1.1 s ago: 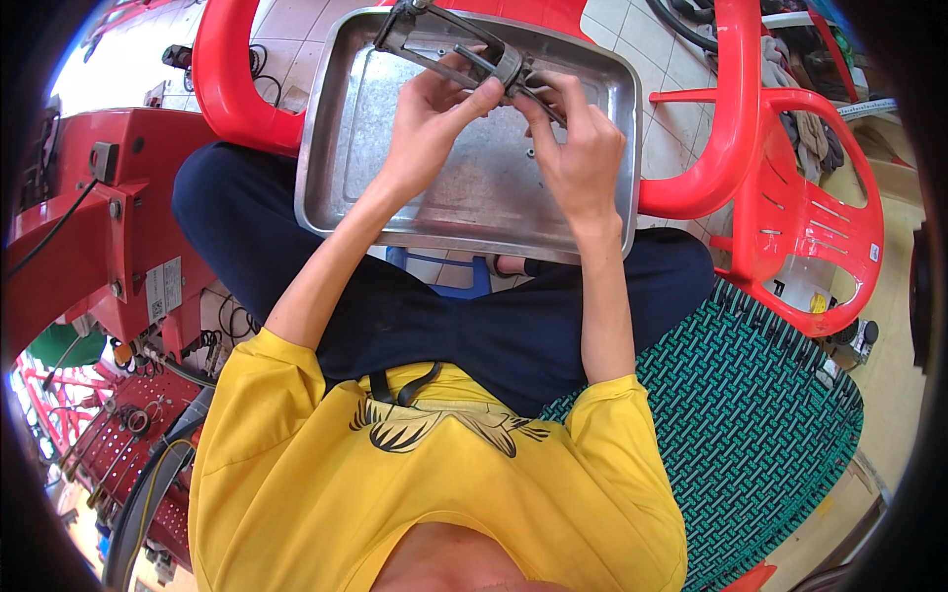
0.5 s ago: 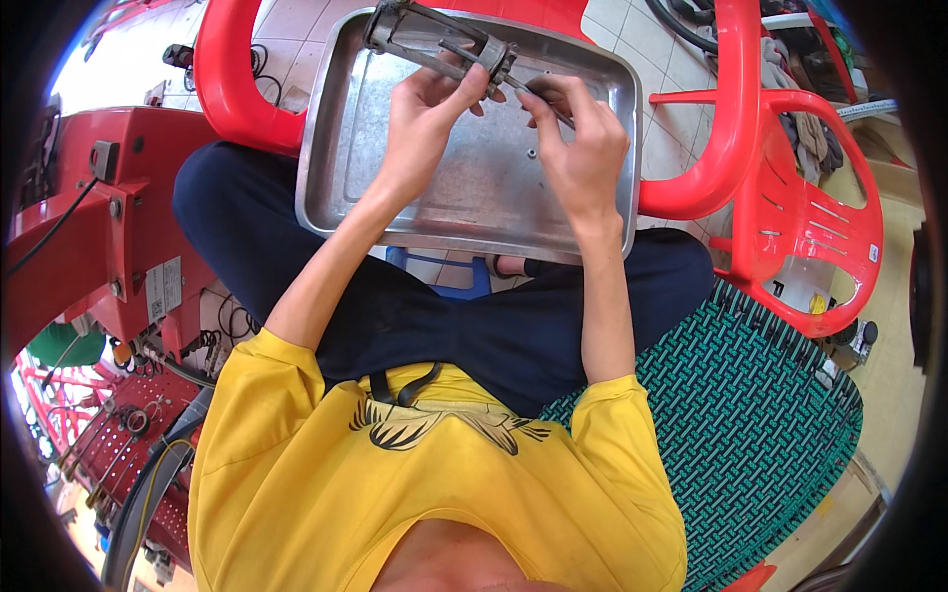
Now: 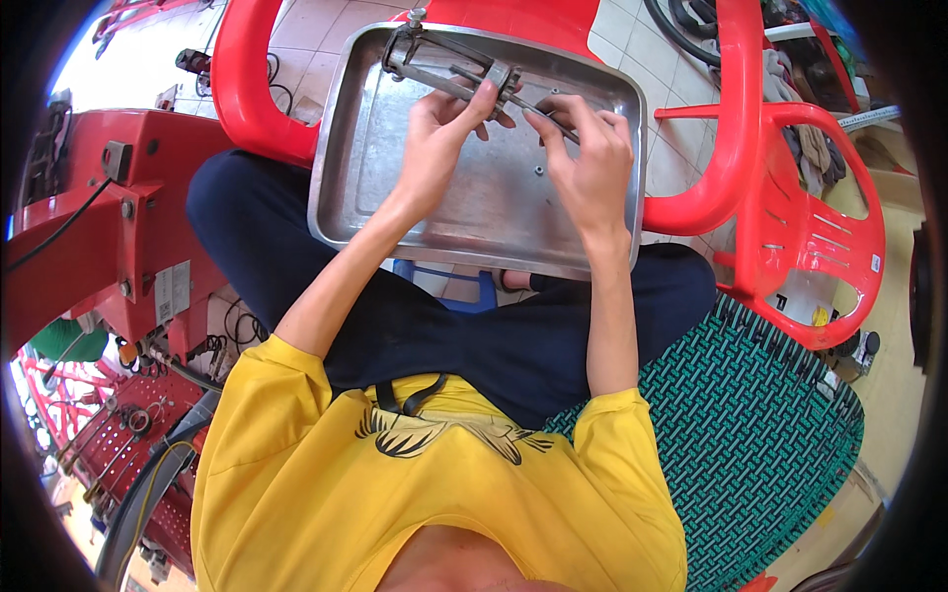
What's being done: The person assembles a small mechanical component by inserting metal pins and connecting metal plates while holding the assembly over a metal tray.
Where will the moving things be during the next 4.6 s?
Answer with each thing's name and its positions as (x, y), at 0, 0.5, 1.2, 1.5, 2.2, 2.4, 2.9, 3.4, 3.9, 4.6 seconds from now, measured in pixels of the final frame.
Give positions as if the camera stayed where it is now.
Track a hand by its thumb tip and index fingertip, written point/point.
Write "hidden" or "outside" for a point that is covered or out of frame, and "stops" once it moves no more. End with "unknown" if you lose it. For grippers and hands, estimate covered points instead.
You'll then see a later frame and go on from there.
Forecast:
metal frame assembly with gear and shaft: (464, 68) (460, 67) (465, 68) (470, 70) (465, 69) (463, 69) (464, 68) (475, 75) (482, 81) (459, 71)
left hand: (488, 83)/(510, 92) (486, 81)/(505, 94) (492, 86)/(504, 95) (503, 96)/(504, 99) (494, 88)/(504, 88) (493, 89)/(504, 88) (494, 88)/(507, 87) (508, 101)/(513, 95) (516, 112)/(504, 83) (482, 85)/(503, 87)
right hand: (532, 116)/(547, 115) (528, 115)/(545, 115) (528, 117)/(542, 119) (529, 117)/(547, 110) (524, 118)/(555, 85) (527, 120)/(555, 91) (531, 114)/(555, 99) (547, 109)/(564, 100) (547, 108)/(562, 99) (532, 115)/(543, 122)

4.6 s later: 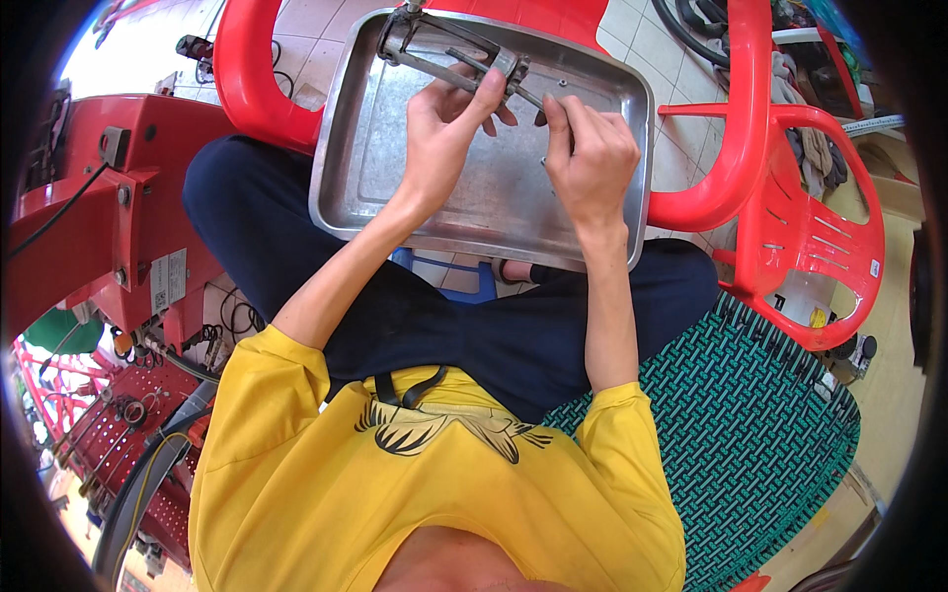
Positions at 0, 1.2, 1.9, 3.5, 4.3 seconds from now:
left hand: (491, 72)/(511, 76) (492, 69)/(510, 66) (516, 94)/(492, 63) (496, 77)/(509, 74) (497, 74)/(512, 81)
right hand: (540, 105)/(551, 113) (535, 103)/(550, 93) (529, 110)/(555, 76) (540, 102)/(556, 100) (541, 101)/(551, 110)

